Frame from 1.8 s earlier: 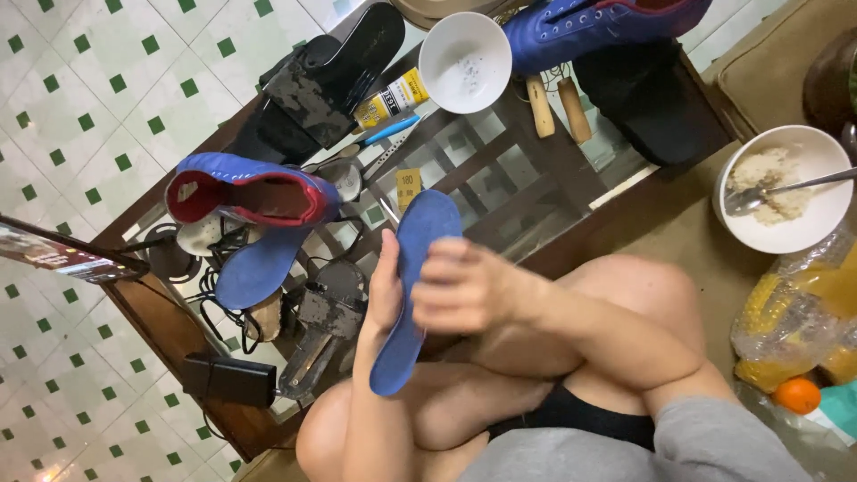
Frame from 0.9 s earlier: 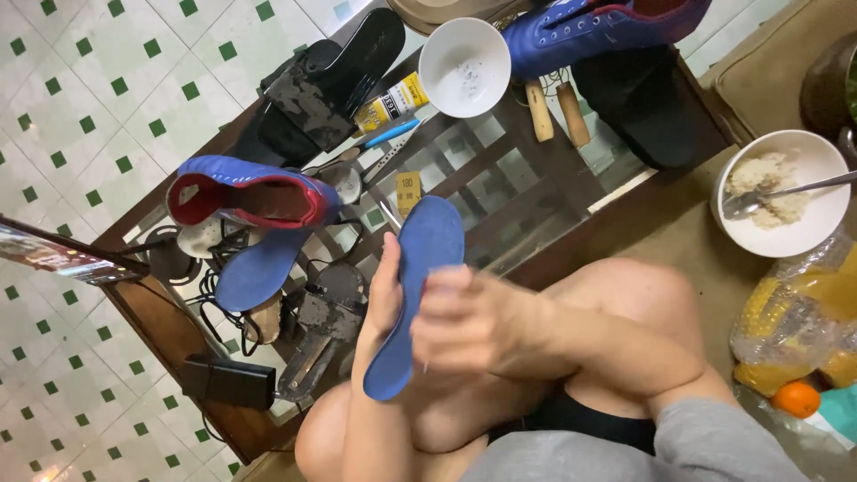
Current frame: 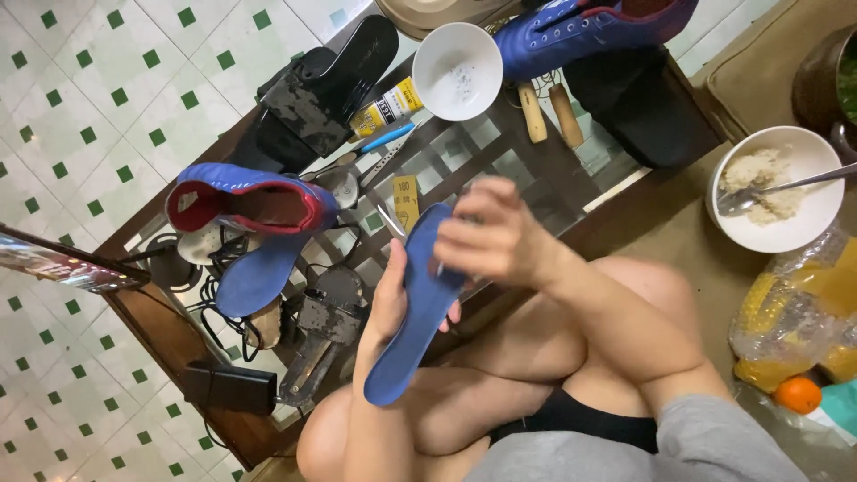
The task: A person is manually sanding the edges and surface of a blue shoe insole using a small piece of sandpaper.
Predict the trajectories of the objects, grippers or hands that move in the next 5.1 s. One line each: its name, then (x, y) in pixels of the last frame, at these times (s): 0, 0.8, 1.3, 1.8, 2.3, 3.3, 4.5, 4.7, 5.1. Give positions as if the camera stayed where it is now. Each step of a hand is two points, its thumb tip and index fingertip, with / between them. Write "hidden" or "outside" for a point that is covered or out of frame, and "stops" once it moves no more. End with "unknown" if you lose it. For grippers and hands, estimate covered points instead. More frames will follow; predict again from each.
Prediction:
blue shoe insole: (423, 301) (414, 307) (427, 309) (433, 307) (434, 307) (431, 283) (429, 273) (440, 267) (433, 273)
small dark red sandpaper piece: (447, 249) (443, 251) (440, 252) (447, 217) (474, 206) (481, 159) (462, 230) (484, 205) (459, 243)
left hand: (385, 236)/(452, 271) (395, 237)/(443, 276) (398, 240)/(462, 252) (399, 240)/(475, 256) (399, 238)/(472, 263) (393, 255)/(454, 244) (444, 263)/(434, 237) (442, 263)/(436, 239) (446, 264)/(442, 241)
right hand: (429, 286)/(430, 261) (427, 325)/(415, 301) (436, 294)/(425, 261) (435, 217)/(445, 214) (453, 208)/(461, 205) (486, 147)/(482, 156) (455, 250)/(444, 248) (466, 230)/(457, 225) (449, 254)/(448, 263)

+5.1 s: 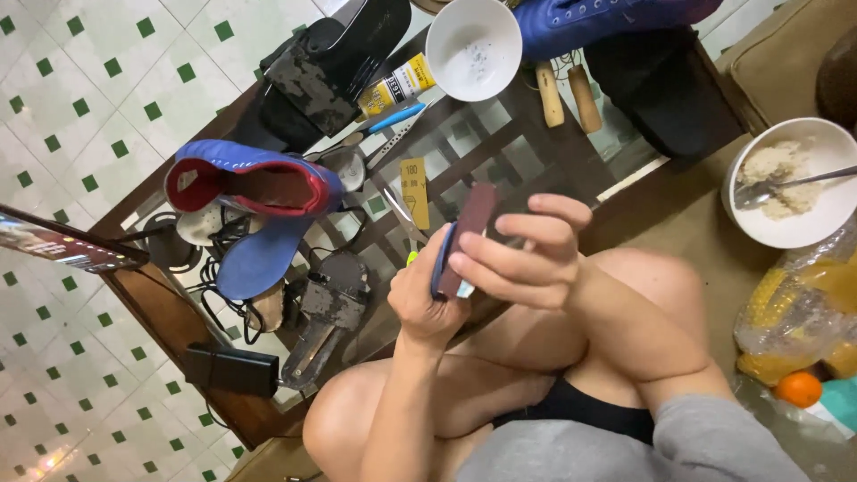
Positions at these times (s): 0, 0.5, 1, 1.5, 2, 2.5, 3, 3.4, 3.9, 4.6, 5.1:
blue shoe insole: (441, 264) (453, 272) (440, 283) (423, 272) (420, 279) (427, 298) (430, 296) (432, 297) (430, 298) (434, 299) (441, 301)
small dark red sandpaper piece: (469, 234) (496, 186) (476, 217) (481, 230) (466, 243) (458, 269) (471, 213) (481, 204) (468, 254) (475, 243) (492, 214)
left hand: (454, 255)/(450, 231) (432, 251)/(430, 235) (417, 248)/(419, 266) (400, 240)/(400, 266) (408, 232)/(393, 222) (437, 248)/(432, 229) (441, 250)/(439, 223) (443, 250)/(441, 221) (441, 250)/(439, 220) (446, 252)/(444, 222) (447, 262)/(447, 228)
right hand: (459, 245)/(458, 254) (474, 213)/(468, 212) (463, 225)/(459, 223) (462, 251)/(459, 252) (447, 265)/(447, 267) (453, 284)/(444, 286) (466, 232)/(455, 223) (469, 234)/(461, 230) (462, 267)/(450, 269) (473, 262)/(460, 254) (483, 232)/(469, 234)

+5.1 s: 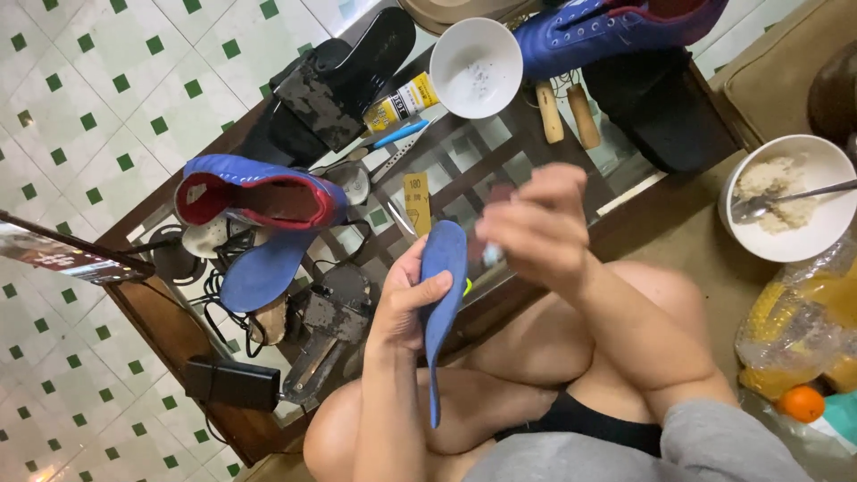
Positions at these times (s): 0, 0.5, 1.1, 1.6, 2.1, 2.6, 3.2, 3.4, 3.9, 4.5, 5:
blue shoe insole: (441, 308) (442, 309) (446, 310) (446, 290) (451, 275) (456, 275) (462, 302) (458, 308) (448, 333) (455, 326) (459, 321)
small dark red sandpaper piece: (491, 222) (481, 257) (486, 247) (508, 259) (481, 283) (484, 225) (481, 210) (478, 231) (480, 222) (470, 227) (467, 244)
left hand: (447, 269)/(447, 236) (453, 271)/(452, 242) (457, 273)/(456, 243) (452, 270)/(448, 274) (453, 275)/(448, 254) (444, 270)/(445, 251) (446, 263)/(449, 258) (450, 265)/(450, 273) (457, 280)/(442, 291) (465, 276)/(455, 282) (462, 276)/(460, 266)
right hand: (482, 240)/(469, 242) (477, 272)/(467, 263) (491, 268)/(470, 256) (508, 282)/(490, 266) (473, 291)/(468, 278) (475, 233)/(466, 232) (461, 213)/(459, 219) (455, 238)/(458, 242) (457, 234)/(466, 227) (458, 226)/(469, 229) (446, 249)/(459, 251)

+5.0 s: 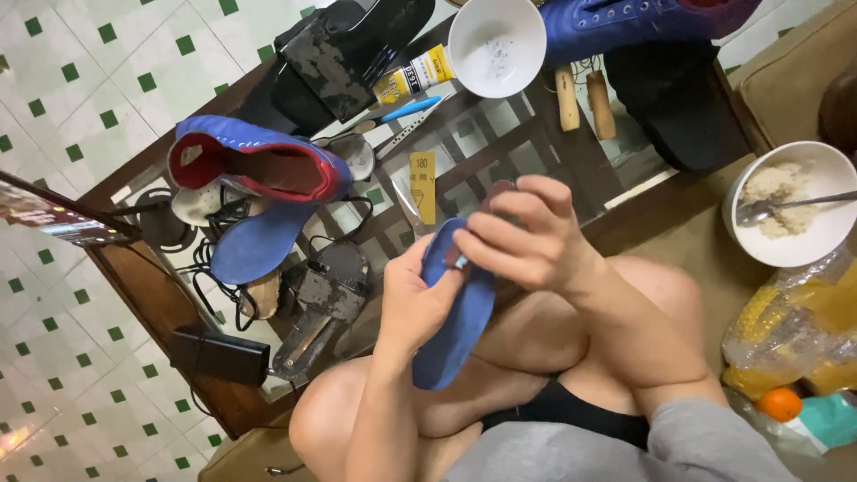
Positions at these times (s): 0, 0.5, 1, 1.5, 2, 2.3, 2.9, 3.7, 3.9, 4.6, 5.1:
blue shoe insole: (461, 305) (458, 304) (458, 306) (454, 304) (461, 305) (459, 303) (459, 304) (464, 303) (479, 300) (453, 305) (462, 299)
small dark red sandpaper piece: (477, 225) (478, 210) (475, 204) (478, 221) (488, 198) (479, 205) (499, 186) (495, 231) (518, 210) (470, 260) (487, 201)
left hand: (465, 259)/(464, 249) (459, 257)/(460, 236) (462, 265)/(463, 240) (460, 261)/(462, 239) (464, 257)/(464, 239) (461, 255)/(463, 238) (457, 258)/(458, 238) (470, 263)/(454, 235) (455, 277)/(469, 214) (407, 229)/(498, 238) (424, 223)/(509, 241)
right hand: (455, 229)/(468, 233) (456, 222)/(465, 227) (450, 203)/(462, 214) (451, 228)/(460, 235) (457, 208)/(468, 213) (456, 212)/(465, 218) (467, 194)/(474, 197) (483, 227)/(484, 236) (505, 200)/(507, 210) (462, 233)/(469, 240) (485, 187)/(491, 196)

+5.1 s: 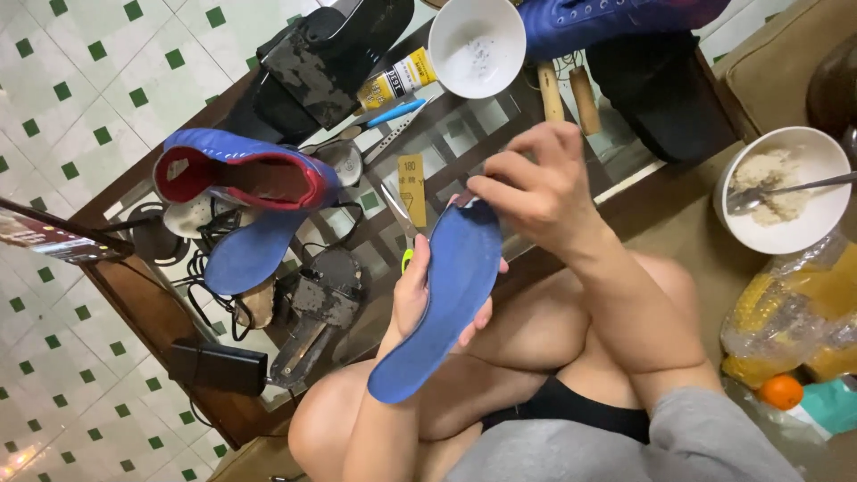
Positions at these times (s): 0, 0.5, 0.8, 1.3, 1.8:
small dark red sandpaper piece: (465, 202) (449, 232) (450, 241) (466, 213) (446, 271)
right hand: (461, 189)/(469, 197) (449, 213)/(456, 216) (452, 225)/(458, 221) (455, 217)/(471, 211) (450, 246)/(451, 242)

